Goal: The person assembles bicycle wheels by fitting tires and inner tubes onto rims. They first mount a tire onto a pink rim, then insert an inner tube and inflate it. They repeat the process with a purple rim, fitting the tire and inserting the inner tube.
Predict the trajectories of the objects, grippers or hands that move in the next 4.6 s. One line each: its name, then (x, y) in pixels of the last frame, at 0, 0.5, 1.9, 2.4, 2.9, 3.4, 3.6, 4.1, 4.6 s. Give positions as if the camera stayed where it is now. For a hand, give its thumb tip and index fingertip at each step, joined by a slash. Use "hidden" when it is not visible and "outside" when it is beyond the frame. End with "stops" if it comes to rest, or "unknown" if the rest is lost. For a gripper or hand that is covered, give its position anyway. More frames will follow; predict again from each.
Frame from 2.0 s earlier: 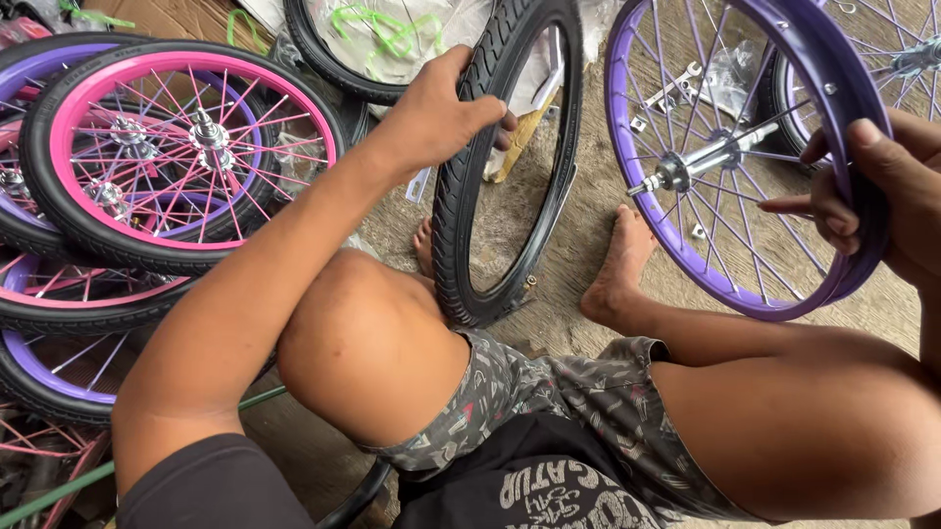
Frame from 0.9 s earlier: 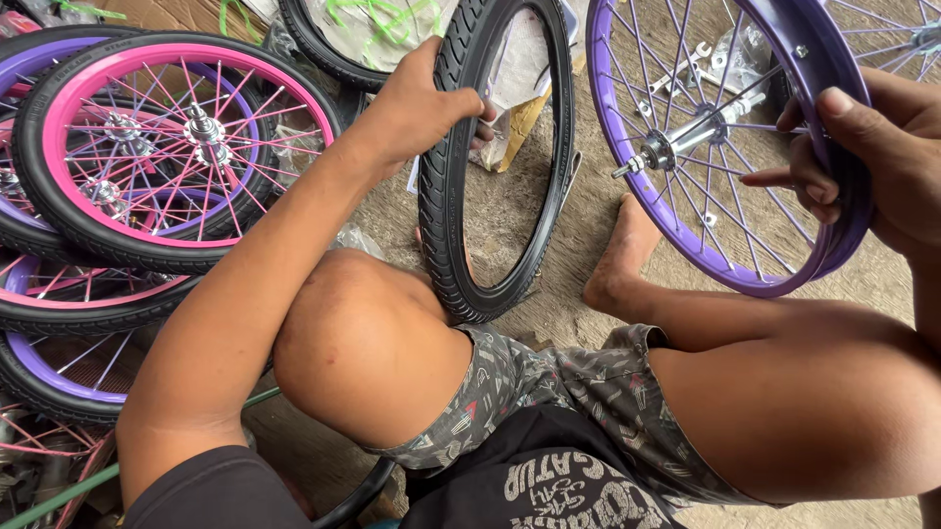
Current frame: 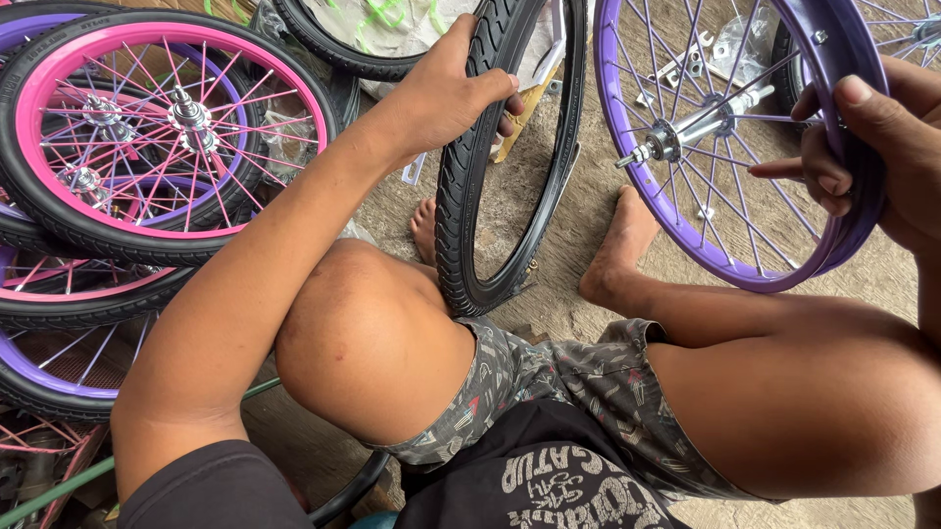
black bicycle tire: (510, 132) (524, 145) (571, 142) (623, 119) (644, 120) (662, 113) (670, 114) (683, 123) (684, 126)
purple spoked wheel rim: (720, 115) (721, 119) (701, 126) (672, 127) (636, 130) (599, 126) (601, 126) (616, 132) (606, 134)
left hand: (508, 80)/(506, 39) (499, 213)/(471, 145) (573, 30)/(588, 48) (495, 28)/(473, 6) (548, 199)/(526, 186) (563, 219)/(536, 179) (566, 221)/(538, 176) (550, 205)/(545, 195) (551, 214)/(543, 195)
right hand: (849, 83)/(795, 118) (850, 83)/(800, 117) (836, 96)/(791, 117) (801, 130)/(800, 140) (758, 137)/(766, 129) (714, 122)/(709, 111) (716, 114)/(693, 107) (747, 144)/(727, 149) (738, 147)/(731, 181)

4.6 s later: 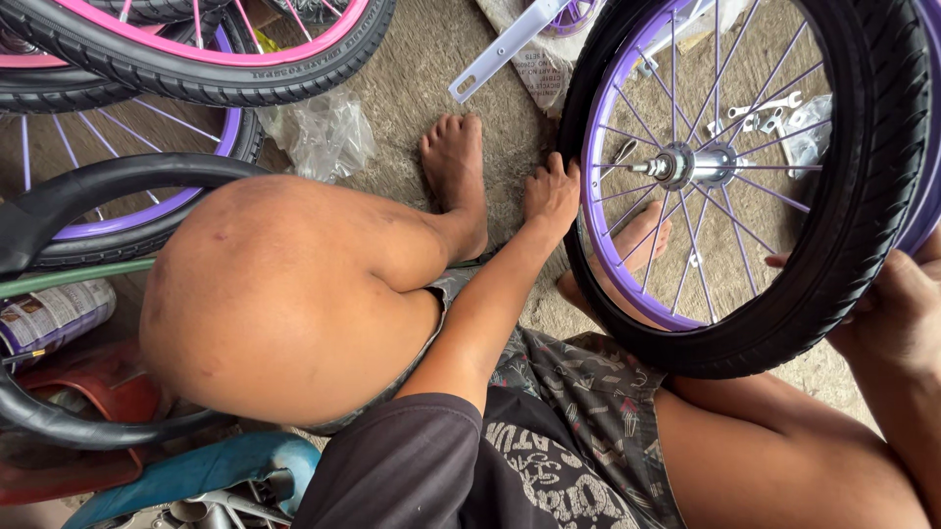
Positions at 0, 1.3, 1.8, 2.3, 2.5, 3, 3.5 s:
black bicycle tire: (740, 165) (679, 170) (723, 168) (719, 158) (714, 158) (710, 154) (709, 150)
purple spoked wheel rim: (728, 162) (724, 169) (727, 158) (722, 157) (721, 158) (713, 156) (710, 147)
left hand: (567, 184)/(567, 161) (571, 177)/(562, 165) (566, 161)/(564, 162) (578, 175)/(569, 164) stops
right hand: (857, 250)/(834, 280) (801, 264)/(809, 260) (828, 228)/(810, 218) (824, 230)/(806, 210) (833, 226)/(814, 205) (796, 221)/(790, 224) (795, 199)/(785, 194)

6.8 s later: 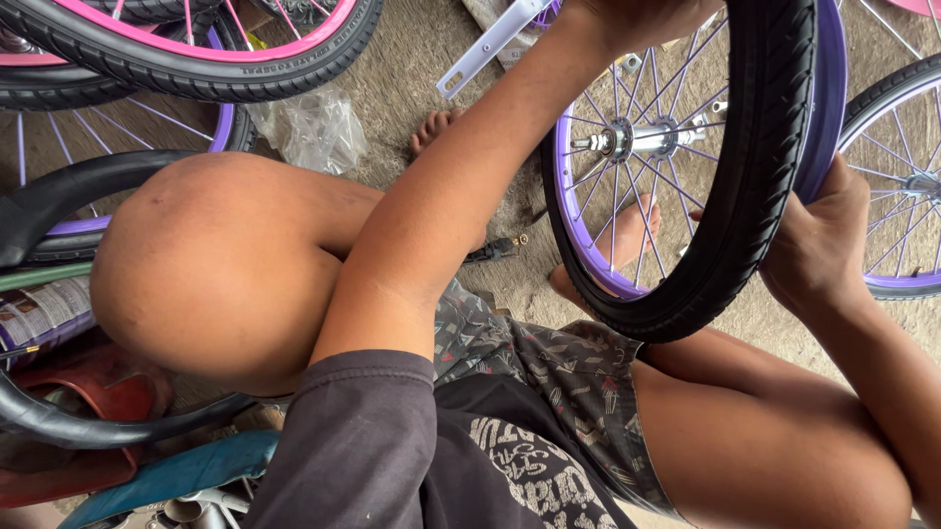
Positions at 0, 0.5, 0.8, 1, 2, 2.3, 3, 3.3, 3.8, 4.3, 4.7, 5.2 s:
black bicycle tire: hidden hidden hidden hidden (509, 143) (477, 135) (466, 130) (493, 135) (692, 162) (698, 179) (689, 185) (600, 189)
purple spoked wheel rim: (676, 137) (677, 140) (652, 146) (649, 142) (671, 148) (670, 144) (727, 155) (716, 152) (720, 155) (718, 178) (705, 192) (699, 192)
right hand: (753, 168)/(747, 166) (740, 175)/(738, 175) (714, 191)/(717, 187) (689, 195)/(698, 195) (714, 182)/(715, 187) (695, 202)/(701, 180) (748, 183)/(755, 184) (735, 193)/(744, 194) (797, 230)/(802, 224) (831, 258)/(827, 254) (805, 265)/(801, 254) (788, 268)/(796, 260)

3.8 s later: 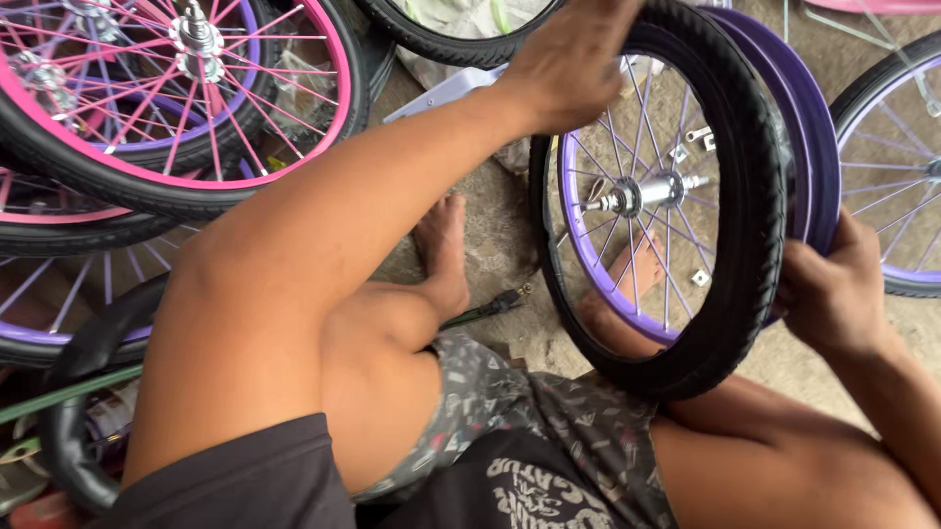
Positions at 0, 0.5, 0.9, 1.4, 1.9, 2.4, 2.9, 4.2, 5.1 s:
black bicycle tire: (657, 194) (691, 204) (681, 212) (595, 230) (622, 226) (641, 211) (635, 202) (607, 203) (606, 213)
purple spoked wheel rim: (679, 184) (690, 204) (682, 218) (669, 220) (653, 219) (633, 217) (626, 214) (620, 210) (617, 203)
left hand: (608, 72)/outside (550, 142)/(534, 92) (574, 112)/(557, 57) (547, 118)/(531, 51) (543, 122)/(529, 66) (535, 120)/(529, 44) (552, 124)/(519, 48) (586, 41)/outside (604, 74)/outside
right hand: (772, 241)/(776, 234) (822, 262)/(817, 259) (799, 274)/(793, 263) (774, 280)/(780, 271) (749, 279)/(758, 270) (708, 252)/(710, 247) (696, 233)/(698, 228) (665, 222)/(673, 213) (699, 182)/(673, 201)

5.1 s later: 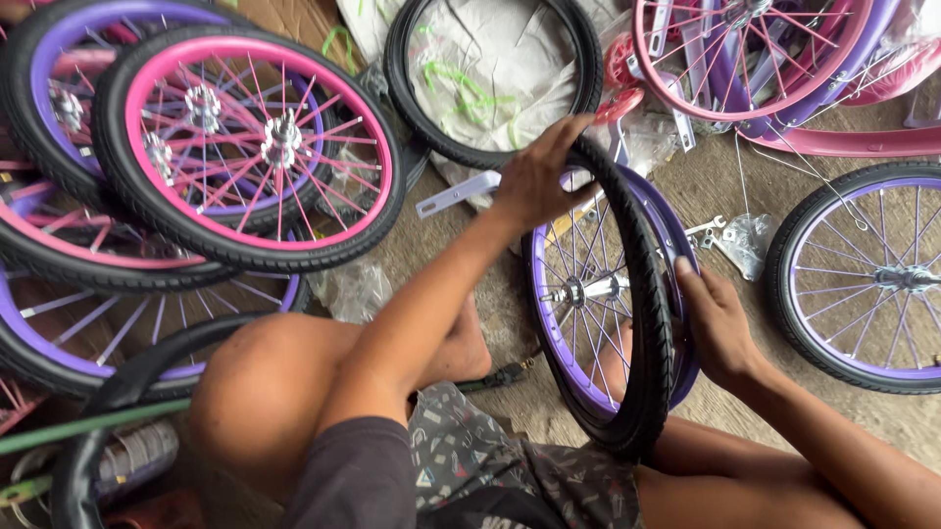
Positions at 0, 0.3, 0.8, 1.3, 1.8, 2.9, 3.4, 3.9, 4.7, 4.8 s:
black bicycle tire: (600, 294) (606, 296) (583, 297) (573, 293) (584, 276) (581, 214) (611, 236) (630, 237) (620, 204) (619, 207)
purple spoked wheel rim: (609, 287) (610, 289) (597, 293) (596, 292) (601, 273) (586, 232) (598, 255) (608, 252) (611, 225) (609, 228)
left hand: (596, 186)/(585, 112) (599, 191)/(589, 114) (600, 183)/(594, 127) (570, 306)/(560, 275) (597, 447)/(576, 393) (589, 368)/(546, 311) (557, 358)/(537, 301) (530, 280)/(545, 233) (570, 166)/(593, 152) (565, 176)/(582, 156)
right hand: (675, 271)/(657, 288) (681, 268)/(650, 292) (638, 294)/(624, 310) (616, 307)/(600, 300) (644, 248)/(618, 253) (642, 150)/(617, 162) (703, 200)/(663, 197) (682, 338)/(696, 297) (645, 228)/(667, 199) (643, 233)/(665, 202)

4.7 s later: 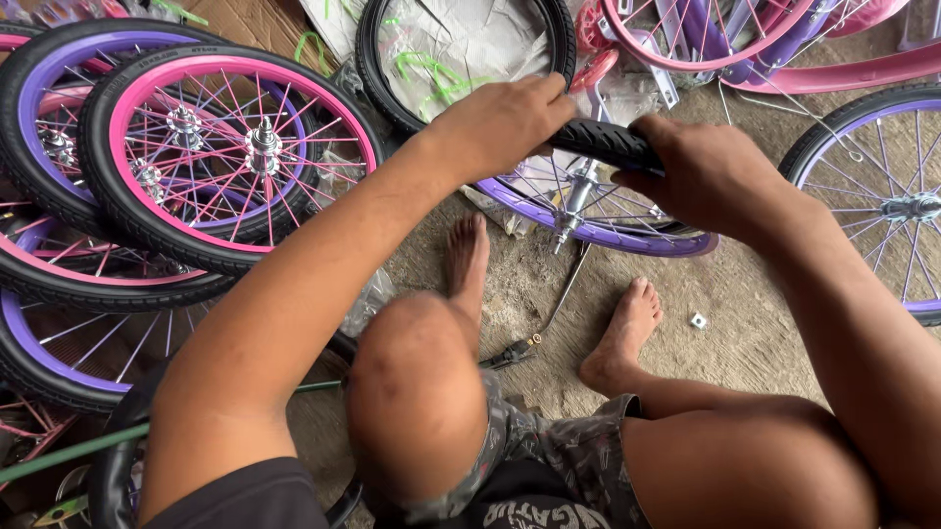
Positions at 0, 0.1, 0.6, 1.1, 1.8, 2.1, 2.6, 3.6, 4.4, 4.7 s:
black bicycle tire: (591, 162) (591, 164) (574, 171) (603, 210) (599, 195) (593, 179) (612, 161) (615, 160) (596, 136) (607, 137)
purple spoked wheel rim: (585, 184) (584, 188) (563, 196) (590, 233) (588, 216) (584, 202) (602, 186) (605, 187) (594, 161) (605, 162)
left hand: (536, 131)/(556, 113) (533, 142)/(546, 119) (516, 189)/(531, 123) (549, 249)/(551, 197) (552, 238)/(557, 187) (561, 209)/(558, 165) (593, 175)/(586, 135) (577, 195)/(581, 146) (577, 135)/(562, 96) (601, 151)/(600, 105)
right hand: (619, 183)/(638, 150) (617, 187)/(636, 153) (637, 239)/(637, 208) (638, 274)/(642, 233) (605, 242)/(619, 208) (606, 220)/(619, 189) (637, 181)/(649, 153) (631, 199)/(628, 173) (616, 130)/(620, 114) (612, 155)/(608, 134)

